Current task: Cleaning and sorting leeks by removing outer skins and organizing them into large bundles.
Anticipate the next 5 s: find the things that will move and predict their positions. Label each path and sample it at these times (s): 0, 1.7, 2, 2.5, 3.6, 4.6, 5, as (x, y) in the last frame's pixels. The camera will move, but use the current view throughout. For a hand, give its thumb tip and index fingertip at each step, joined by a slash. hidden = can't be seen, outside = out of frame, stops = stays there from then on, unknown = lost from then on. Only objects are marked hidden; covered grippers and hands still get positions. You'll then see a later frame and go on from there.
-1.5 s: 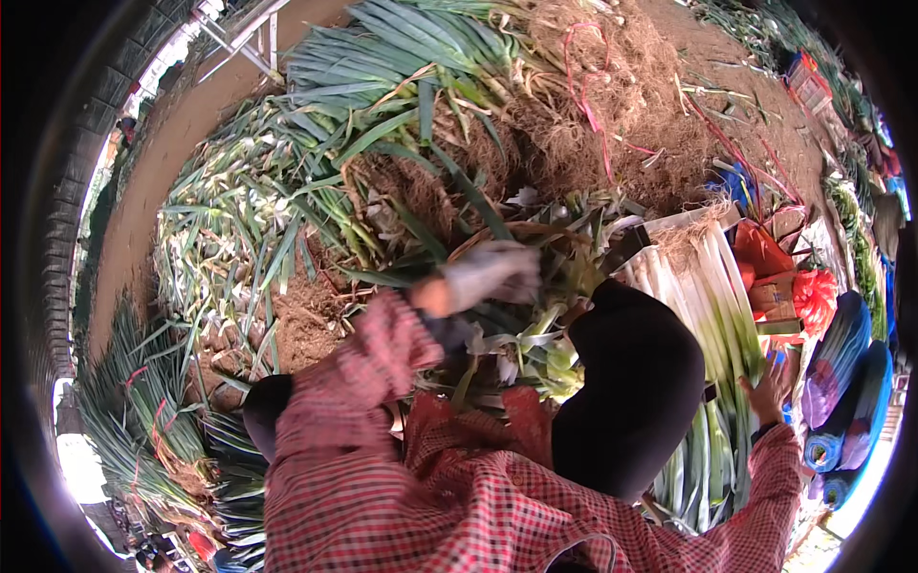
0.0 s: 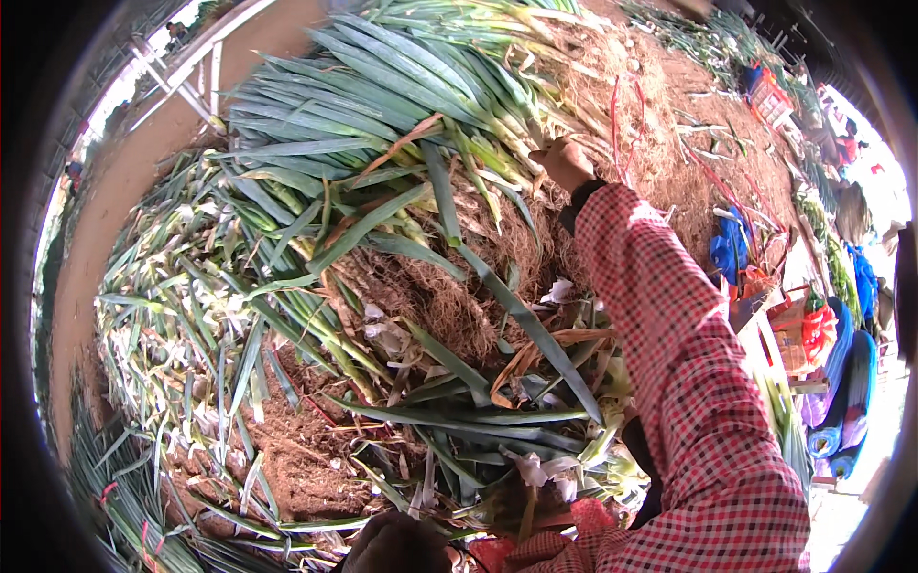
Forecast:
thick leek with broad green leaves: (495, 122) (204, 476) (214, 486) (253, 462) (234, 499) (229, 521) (249, 517)
left hand: (406, 501)/(429, 497) (179, 481)/(182, 447) (193, 523)/(192, 460) (214, 466)/(226, 414) (196, 460)/(200, 445) (192, 549)/(197, 501) (186, 522)/(212, 472)
right hand: (526, 157)/(536, 148) (526, 407)/(515, 386) (335, 509)/(311, 473) (326, 490)/(332, 471) (304, 556)/(247, 496) (323, 549)/(342, 505) (315, 469)/(324, 495)

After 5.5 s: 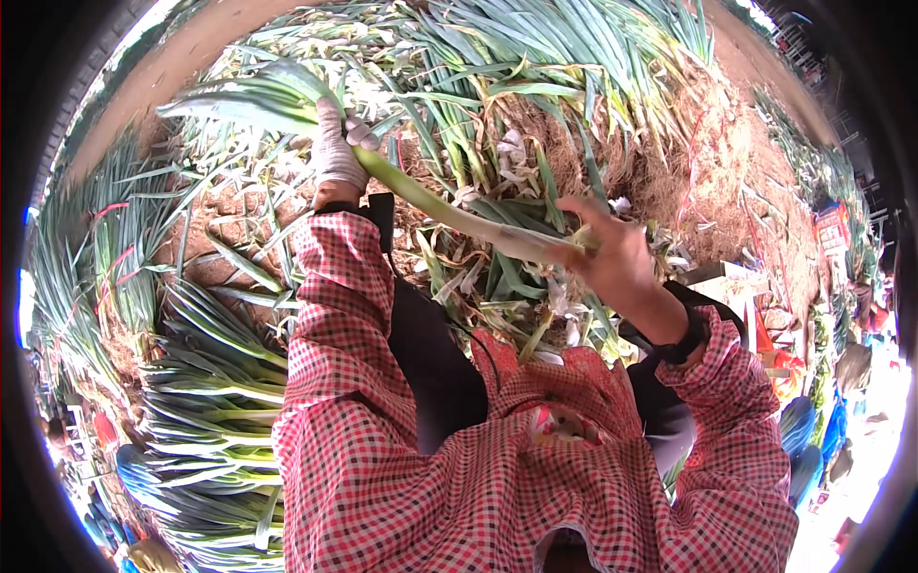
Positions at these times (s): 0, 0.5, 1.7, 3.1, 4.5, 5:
thick leek with broad green leaves: (376, 165) (371, 183) (342, 138) hidden (692, 401) (711, 384)
left hand: (316, 100)/(343, 112) (312, 115)/(339, 126) (345, 118)/(347, 118) (472, 148)/(466, 136) (670, 313)/(668, 314) (741, 318)/(755, 296)
right hand: (541, 246)/(558, 217) (621, 354)/(613, 349) (545, 337)/(534, 306) unknown

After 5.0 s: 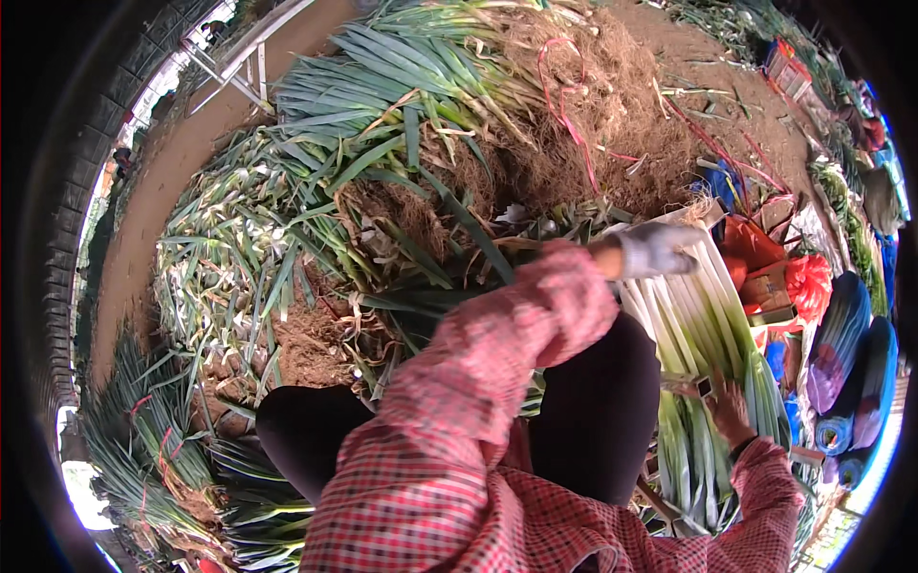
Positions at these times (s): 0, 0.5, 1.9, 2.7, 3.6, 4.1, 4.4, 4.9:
slender leek with long white stalk: hidden hidden (341, 298) (292, 303) (298, 325) (244, 341) (223, 335) (270, 320)
left hand: (688, 274)/(700, 232) (358, 343)/(375, 326) (316, 266)/(336, 257) (260, 297)/(284, 292) (240, 321)/(270, 285) (189, 338)/(196, 319) (199, 332)/(203, 301) (241, 299)/(251, 295)
right hand: (705, 404)/(717, 369) (443, 477)/(388, 437) (474, 447)/(471, 426) (305, 339)/(324, 334) (355, 309)/(354, 314) (455, 325)/(466, 314) (403, 324)/(381, 286) (328, 315)/(297, 301)

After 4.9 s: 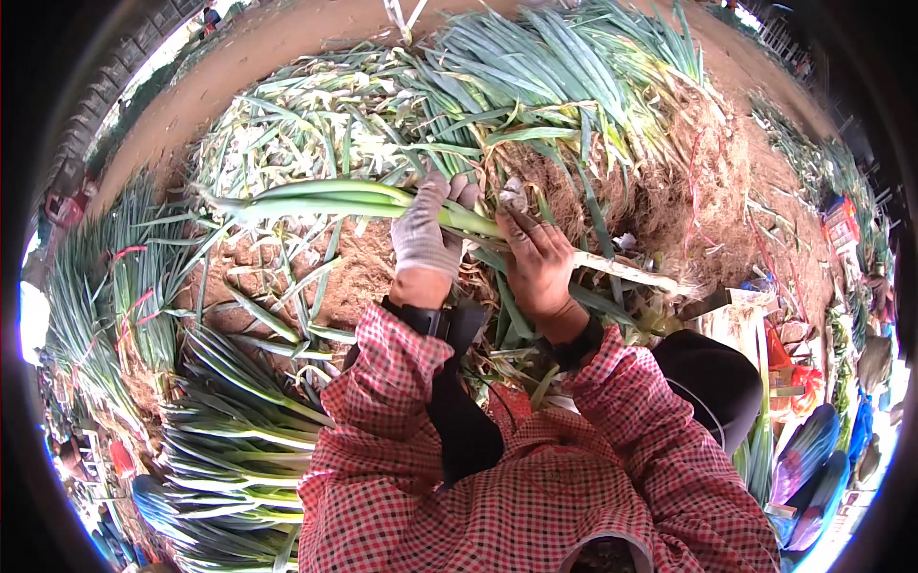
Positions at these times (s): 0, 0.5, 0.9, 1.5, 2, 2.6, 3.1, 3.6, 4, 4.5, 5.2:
slender leek with long white stalk: (445, 215) (449, 181) (431, 194) (399, 204) (338, 196) (373, 219) (358, 222) (401, 219) (379, 217) (295, 233) (414, 264)
left hand: (430, 174)/(431, 179) (472, 210)/(471, 169) (408, 177)/(424, 164) (334, 179)/(373, 176) (257, 202)/(307, 185) (318, 191)/(363, 183) (298, 197)/(339, 201) (375, 189)/(408, 191) (328, 182)/(368, 178) (231, 206)/(268, 190) (322, 208)/(398, 206)
right hand: (510, 243)/(501, 212) (503, 229)/(496, 223) (511, 209)/(506, 210) (516, 209)/(511, 211) (626, 360)/(622, 345) (440, 286)/(433, 253) (439, 276)/(445, 273) (451, 283)/(452, 278) (523, 239)/(501, 259) (563, 356)/(569, 341) (428, 316)/(441, 325)

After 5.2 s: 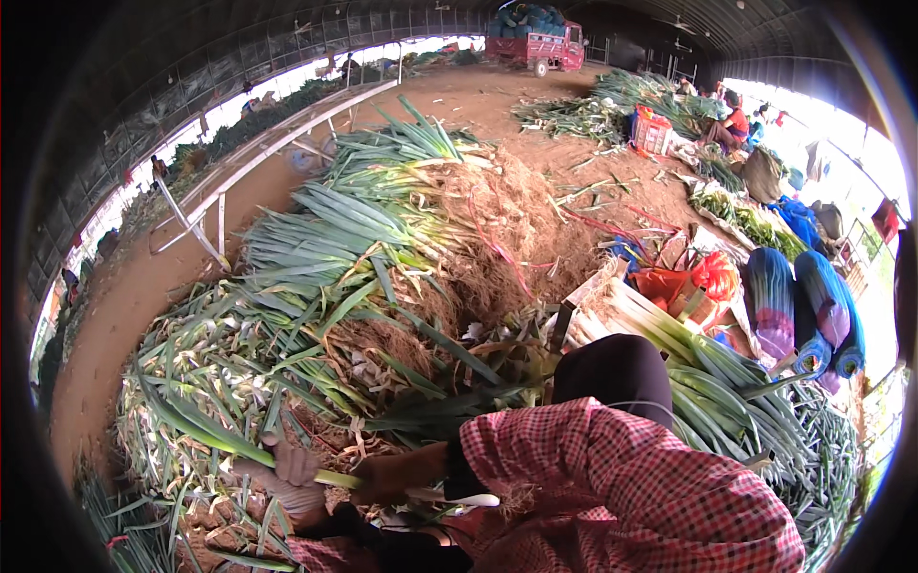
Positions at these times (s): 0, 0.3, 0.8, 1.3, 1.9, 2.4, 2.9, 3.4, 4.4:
slender leek with long white stalk: (308, 471) (302, 459) (285, 467) (266, 480) (262, 463) (265, 460) (270, 440) (254, 440) hidden
left hand: (227, 466)/(267, 443) (226, 451)/(251, 425) (201, 477)/(217, 454) (184, 508)/(199, 483) (196, 479)/(218, 467) (198, 472)/(216, 462) (244, 437)/(239, 436) (250, 430)/(248, 421) (374, 370)/(376, 366)
right hand: (348, 498)/(364, 498) (377, 477)/(381, 474) (405, 476)/(389, 471) (503, 443)/(494, 440) (406, 396)/(382, 387) (416, 399)/(413, 391) (442, 385)/(430, 379) (450, 444)/(426, 434) (830, 225)/(824, 208)

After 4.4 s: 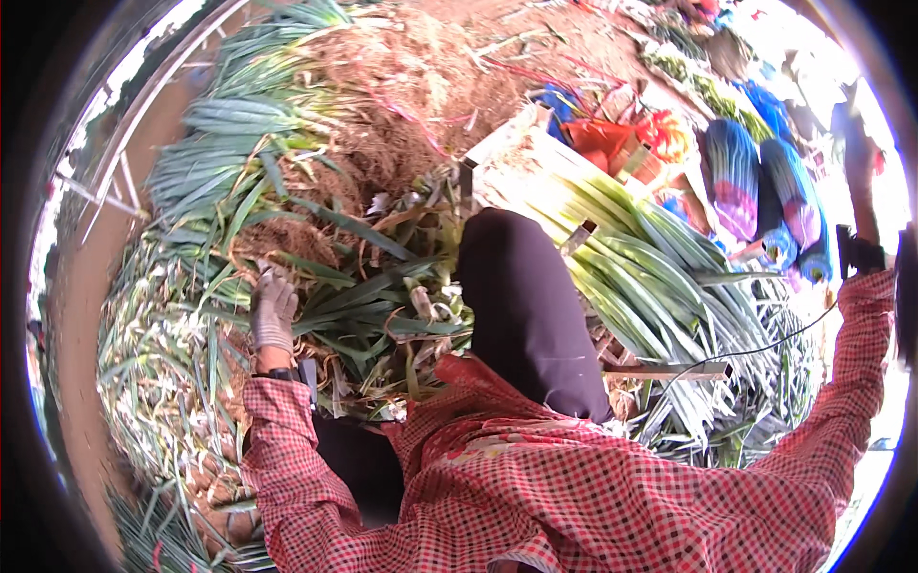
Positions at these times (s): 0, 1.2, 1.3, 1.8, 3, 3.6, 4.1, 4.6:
slender leek with long white stalk: hidden (592, 254) (594, 254) (597, 234) hidden hidden hidden hidden
leek with yellow-green stalk and loose leaf: hidden hidden hidden hidden (316, 120) (261, 185) (213, 290) (193, 347)
leek with plump blue-green leaves: hidden hidden hidden hidden hidden (241, 204) (255, 248) (255, 248)
left hand: (266, 281)/(269, 275) (526, 230)/(527, 208) (525, 230)/(526, 208) (553, 224)/(547, 198) (296, 371)/(308, 363) (240, 352)/(249, 345) (191, 297)/(201, 279) (168, 363)/(178, 321)
right hand: (816, 117)/(809, 97) (614, 277)/(606, 256) (613, 277)/(605, 257) (628, 268)/(616, 254) (346, 137)/(359, 131) (276, 248)/(298, 237) (367, 338)/(339, 300) (238, 300)/(245, 316)

